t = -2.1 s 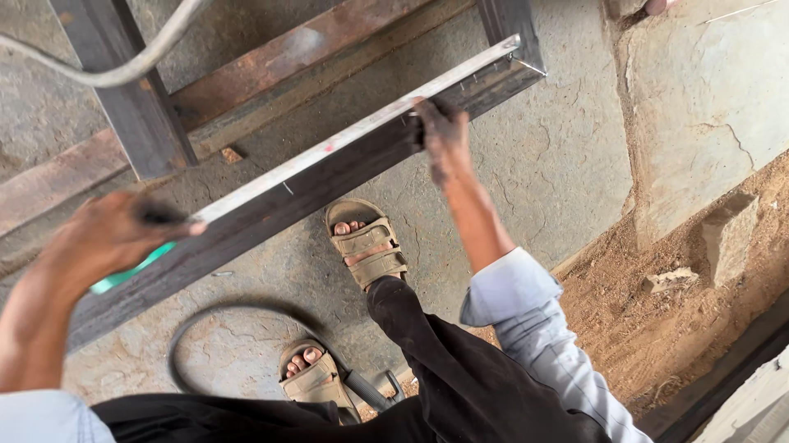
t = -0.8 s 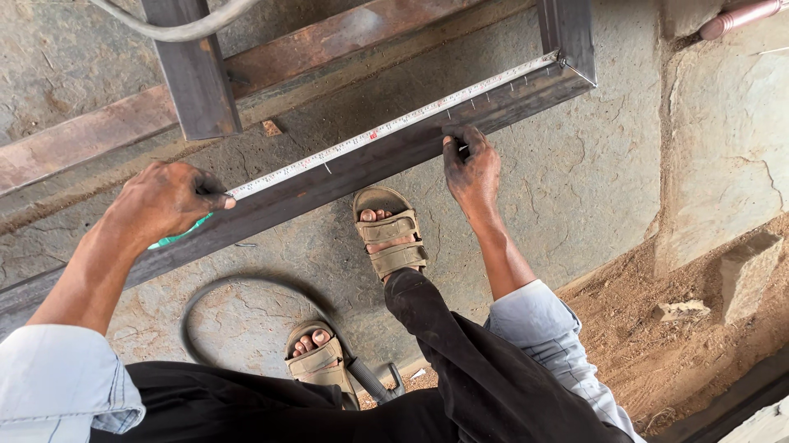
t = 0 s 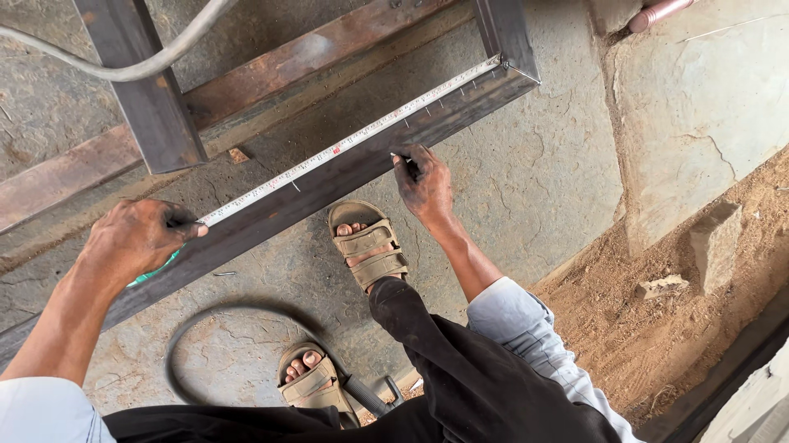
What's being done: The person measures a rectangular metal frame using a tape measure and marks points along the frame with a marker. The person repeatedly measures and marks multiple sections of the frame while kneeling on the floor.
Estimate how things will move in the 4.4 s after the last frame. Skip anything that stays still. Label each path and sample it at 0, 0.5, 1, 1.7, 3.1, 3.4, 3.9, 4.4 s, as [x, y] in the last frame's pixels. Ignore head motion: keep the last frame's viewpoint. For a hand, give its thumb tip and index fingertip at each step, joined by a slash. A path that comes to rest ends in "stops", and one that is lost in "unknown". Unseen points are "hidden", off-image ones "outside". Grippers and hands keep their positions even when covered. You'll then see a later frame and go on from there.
green tape measure: [150, 266] [147, 264] [143, 266] [144, 266] [146, 266] [147, 264] [143, 277] [135, 320]
small white chalk marker: [396, 155] [460, 125] hidden hidden hidden hidden hidden hidden
left hand: [204, 234]/[192, 229] [199, 234]/[185, 229] [197, 236]/[182, 230] [200, 236]/[182, 236] [201, 234]/[185, 230] [199, 232]/[186, 225] [209, 244]/[195, 229] [202, 280]/[178, 250]
right hand: [397, 159]/[397, 150] [461, 124]/[474, 99] [486, 126]/[487, 86] [481, 127]/[487, 86] [430, 167]/[432, 117] [441, 155]/[462, 106] [454, 133]/[443, 127] [383, 120]/[375, 118]

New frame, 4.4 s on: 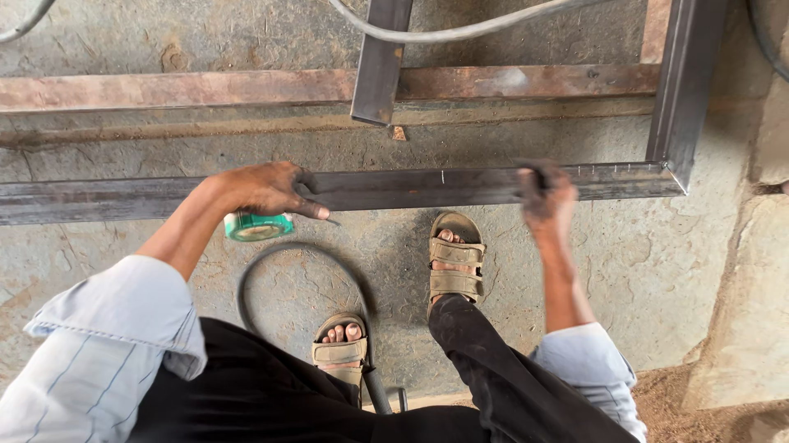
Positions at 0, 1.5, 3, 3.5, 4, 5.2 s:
green tape measure: [259, 225] [269, 194] [295, 200] [240, 212] [210, 264] outside
left hand: [326, 220]/[310, 189] [314, 180]/[303, 171] [334, 183]/[326, 174] [289, 207]/[286, 194] [198, 233]/[224, 233] outside
right hand: [527, 167]/[521, 162] [585, 177]/[609, 164] [561, 175]/[572, 159] [621, 179]/[629, 170] [581, 150]/[586, 144] outside

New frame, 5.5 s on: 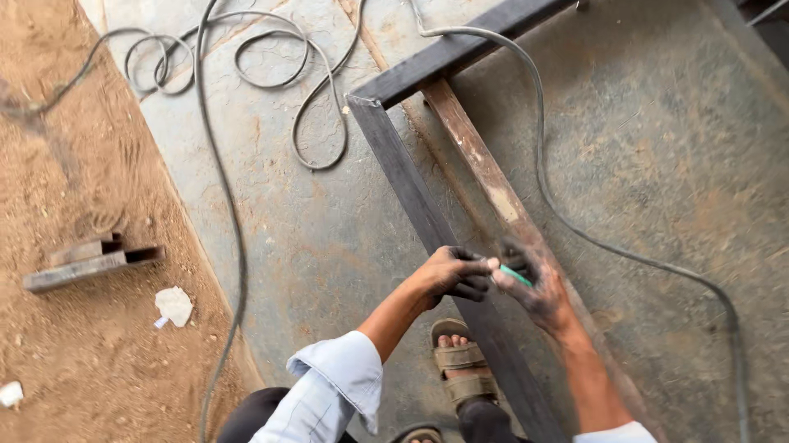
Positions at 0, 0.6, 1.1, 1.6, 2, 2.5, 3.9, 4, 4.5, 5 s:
green tape measure: [514, 274] [554, 396] [550, 407] [536, 406] [531, 398] [534, 397] [538, 369] [540, 370] [555, 373] [555, 374]
left hand: [487, 262]/[483, 269] [447, 218]/[429, 222] [424, 180]/[413, 189] [466, 263]/[437, 269] [498, 331]/[484, 345] [502, 331]/[488, 346] [505, 335]/[490, 346] [505, 336]/[492, 343] stops
right hand: [502, 276]/[505, 244] [541, 385]/[552, 389] [538, 397]/[547, 402] [526, 395]/[538, 398] [526, 394]/[533, 394] [526, 390]/[530, 387] [485, 282]/[484, 279] stops

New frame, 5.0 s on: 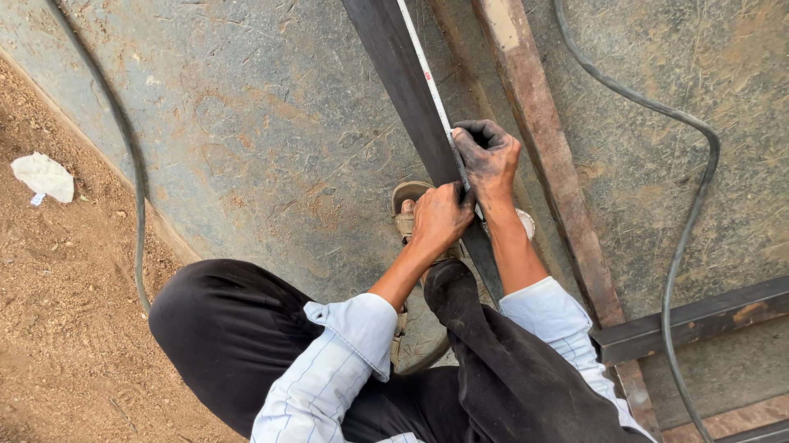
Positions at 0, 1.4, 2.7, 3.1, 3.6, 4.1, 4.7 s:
green tape measure: [523, 224] [522, 226] [516, 180] [483, 190] [493, 188] [469, 233] [408, 227]
small white chalk marker: [454, 130] [454, 130] [454, 132] [474, 122] [481, 135] [497, 186] [457, 119]
left hand: [473, 193]/[459, 199] [470, 197]/[460, 200] [470, 195]/[458, 203] [477, 188]/[459, 202] [356, 185]/[364, 200] [392, 184]/[402, 192] [394, 191]/[402, 189]
right hand: [458, 131]/[457, 127] [460, 129]/[461, 126] [458, 132]/[458, 127] [477, 125]/[481, 120] [484, 137]/[486, 135] [503, 191]/[504, 188] [459, 122]/[463, 120]

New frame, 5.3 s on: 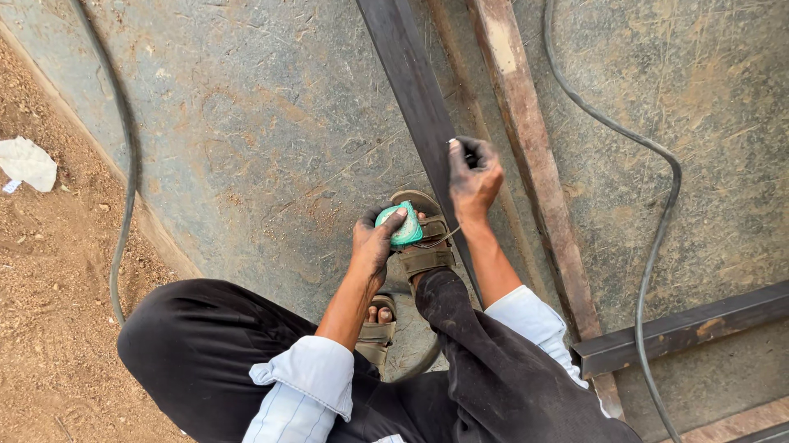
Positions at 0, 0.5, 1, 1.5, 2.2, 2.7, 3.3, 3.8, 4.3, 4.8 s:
green tape measure: [399, 224] [398, 223] [330, 211] [507, 131] outside [427, 23] [454, 50] [470, 66] [172, 36] [217, 88]
small white chalk marker: [452, 141] [454, 141] [533, 186] [752, 386] hidden hidden hidden hidden hidden hidden
long grey electrical cable: [600, 118] [600, 118] [600, 118] [600, 118] [600, 118] [600, 118] [600, 118] [551, 185] [384, 171] [392, 216]
left hand: [402, 211]/[399, 205] [402, 216]/[394, 207] [335, 197]/[338, 166] [519, 117]/[505, 84] outside [445, 41]/[424, 4] [480, 74]/[474, 14] [509, 109]/[509, 92] [245, 50]/[243, 48] [297, 165]/[281, 151]
right hand: [456, 144]/[459, 143] [455, 146]/[458, 144] [535, 190]/[536, 189] [749, 379]/[756, 380] [573, 284]/[593, 288] unknown

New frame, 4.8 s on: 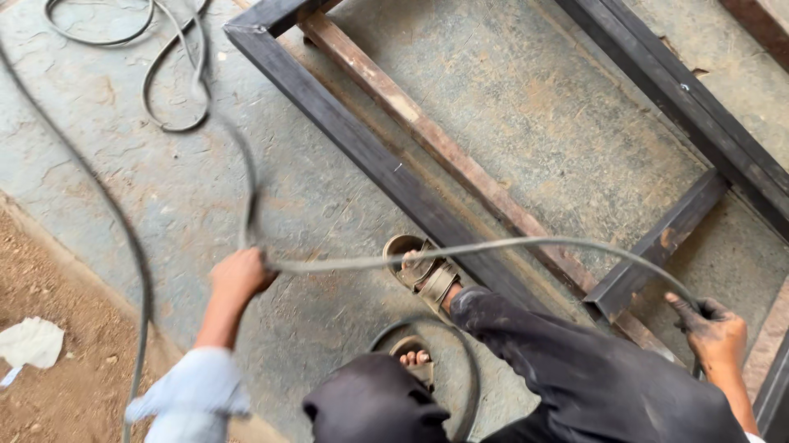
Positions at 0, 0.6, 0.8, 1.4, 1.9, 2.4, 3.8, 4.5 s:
green tape measure: [193, 227] [235, 259] [248, 374] hidden hidden hidden hidden [488, 175]
long grey electrical cable: [370, 261] [327, 280] [241, 258] [196, 154] [196, 154] [196, 154] [559, 387] [549, 401]
left hand: [275, 270]/[258, 265] [279, 256]/[276, 260] [270, 358]/[261, 358] [344, 171]/[317, 132] [335, 198]/[300, 171] [342, 191]/[307, 171] outside [479, 185]/[472, 192]
right hand: [666, 299]/[675, 314] [573, 316]/[587, 317] [590, 290]/[605, 292] [648, 135]/[645, 118] outside outside [381, 129]/[356, 115] [496, 172]/[452, 189]

